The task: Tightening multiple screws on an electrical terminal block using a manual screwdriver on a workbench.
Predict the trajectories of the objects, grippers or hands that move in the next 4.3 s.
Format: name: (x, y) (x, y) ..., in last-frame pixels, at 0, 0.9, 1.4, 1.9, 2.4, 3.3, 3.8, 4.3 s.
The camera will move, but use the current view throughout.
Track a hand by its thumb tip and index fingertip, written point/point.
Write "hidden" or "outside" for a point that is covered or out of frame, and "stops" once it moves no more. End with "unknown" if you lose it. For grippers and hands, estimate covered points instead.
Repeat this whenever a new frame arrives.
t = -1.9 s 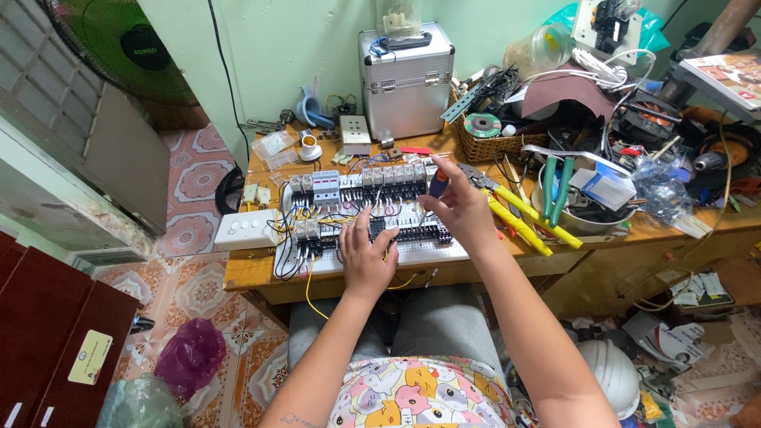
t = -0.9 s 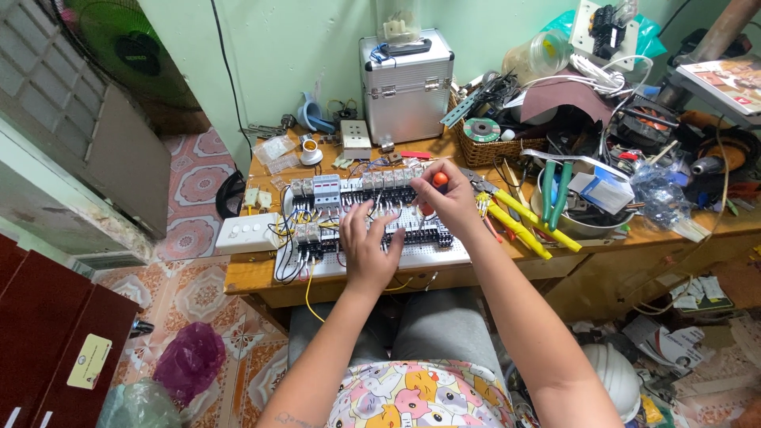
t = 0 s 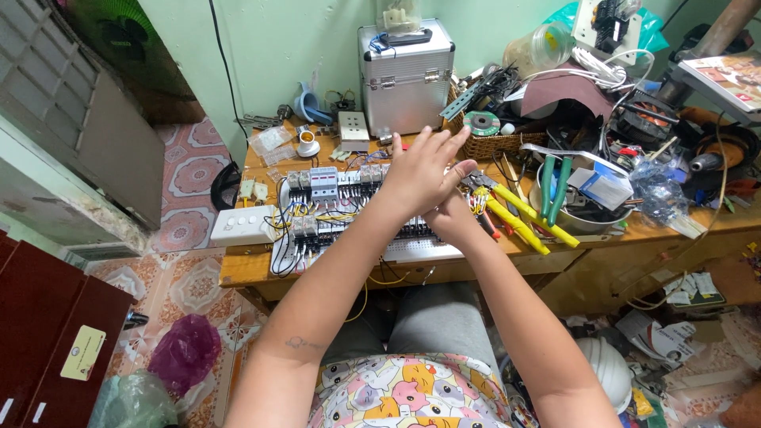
orange and blue screwdriver: (442, 181) (436, 177) (432, 175) (420, 181) stops
left hand: (474, 162)/(469, 126) (449, 170)/(462, 143) (439, 172)/(440, 146) (431, 173)/(435, 157) (433, 173)/(438, 154) (431, 178)/(446, 155) (436, 180)/(438, 160) (430, 179)/(436, 165)
right hand: (421, 203)/(409, 175) (425, 187)/(432, 172) (429, 186)/(441, 148) (413, 193)/(419, 168) (411, 198)/(422, 174) (416, 200)/(423, 189) (414, 200)/(422, 193) (411, 200)/(418, 194)

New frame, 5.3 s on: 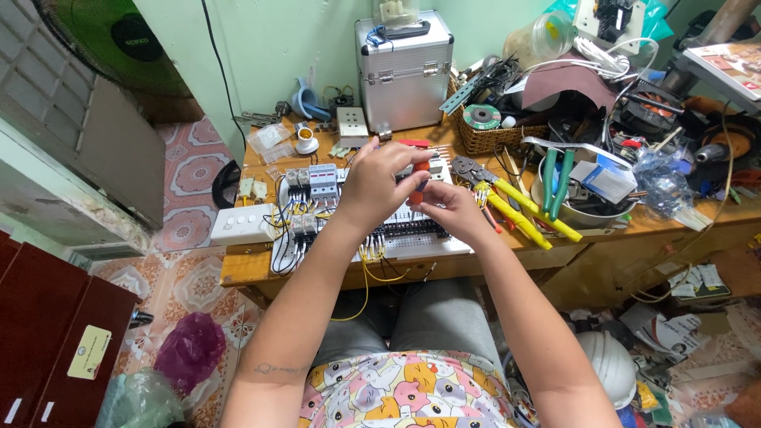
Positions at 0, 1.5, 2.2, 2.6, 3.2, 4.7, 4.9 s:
left hand: (427, 173)/(431, 154) (425, 179)/(429, 169) (428, 174)/(428, 165) (429, 174)/(429, 167) (435, 181)/(433, 172) (432, 181)/(438, 146) (436, 179)/(434, 142)
right hand: (416, 208)/(409, 195) (412, 213)/(409, 198) (412, 200)/(422, 188) (412, 199)/(417, 188) (411, 206)/(417, 179) (411, 201)/(412, 190) (412, 199)/(418, 185)

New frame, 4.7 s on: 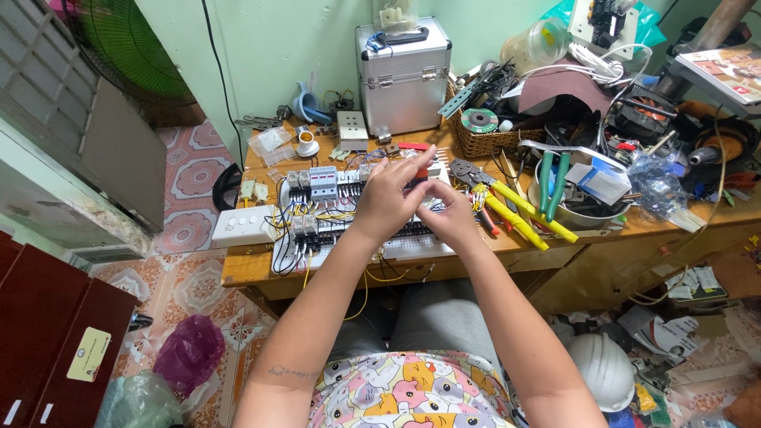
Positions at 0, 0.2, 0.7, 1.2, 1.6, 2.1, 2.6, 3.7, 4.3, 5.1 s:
left hand: (430, 183)/(437, 149) (435, 182)/(432, 146) (422, 183)/(435, 167) (430, 185)/(436, 172) (435, 187)/(432, 172) (433, 183)/(430, 171) (427, 184)/(441, 158) (431, 189)/(435, 173) (430, 190)/(436, 171) (418, 191)/(422, 176)
right hand: (410, 203)/(411, 192) (411, 201)/(417, 188) (409, 209)/(412, 195) (409, 207)/(415, 187) (407, 206)/(415, 196) (405, 210)/(411, 199) (410, 211)/(414, 204) (404, 212)/(413, 207) (412, 216)/(413, 211) (406, 219)/(406, 211)

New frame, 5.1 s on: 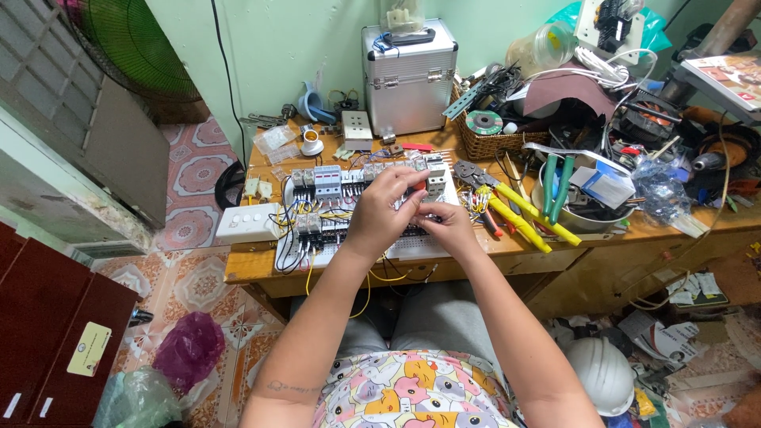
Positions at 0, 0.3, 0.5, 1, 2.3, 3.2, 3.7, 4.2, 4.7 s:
left hand: (424, 190)/(427, 176) (425, 192)/(429, 175) (424, 192)/(428, 175) (422, 188)/(425, 170) (430, 185)/(428, 169) (422, 185)/(429, 178) (426, 183)/(426, 171) (424, 193)/(437, 155) (429, 186)/(423, 170)

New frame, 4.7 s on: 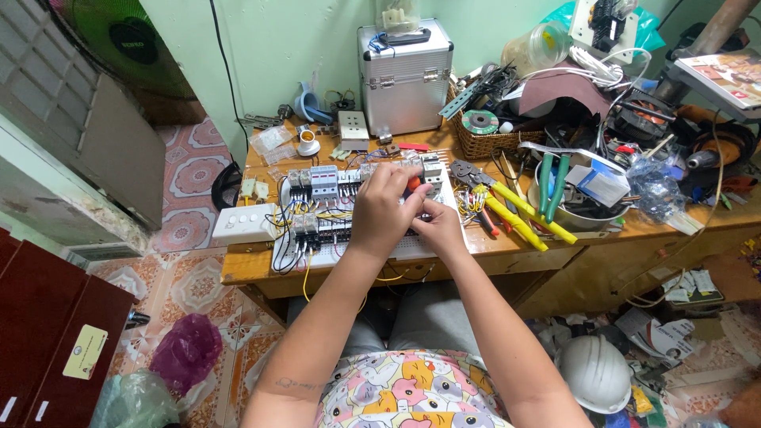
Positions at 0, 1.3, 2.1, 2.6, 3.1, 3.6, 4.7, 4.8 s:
left hand: (426, 186)/(420, 170) (425, 196)/(437, 163) (417, 189)/(432, 166) (422, 186)/(417, 160) (420, 185)/(412, 152) (422, 199)/(421, 166) (414, 184)/(410, 155) (411, 186)/(411, 155)

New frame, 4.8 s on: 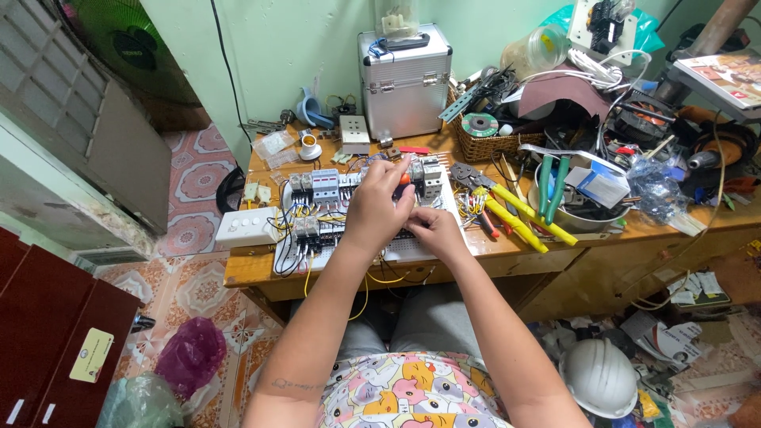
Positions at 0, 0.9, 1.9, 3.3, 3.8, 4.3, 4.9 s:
orange and blue screwdriver: (402, 189) (418, 190) (409, 193) (409, 189) (403, 189) (402, 188) (411, 192)
left hand: (410, 188)/(409, 157) (412, 195)/(430, 160) (424, 191)/(424, 150) (421, 187)/(411, 179) (418, 186)/(408, 173) (416, 185)/(410, 168) (419, 190)/(421, 176)
right hand: (402, 223)/(398, 218) (406, 221)/(405, 223) (401, 214)/(406, 213) (400, 208)/(399, 197) (400, 200)/(408, 186) (401, 203)/(399, 201) (402, 218)/(404, 206)

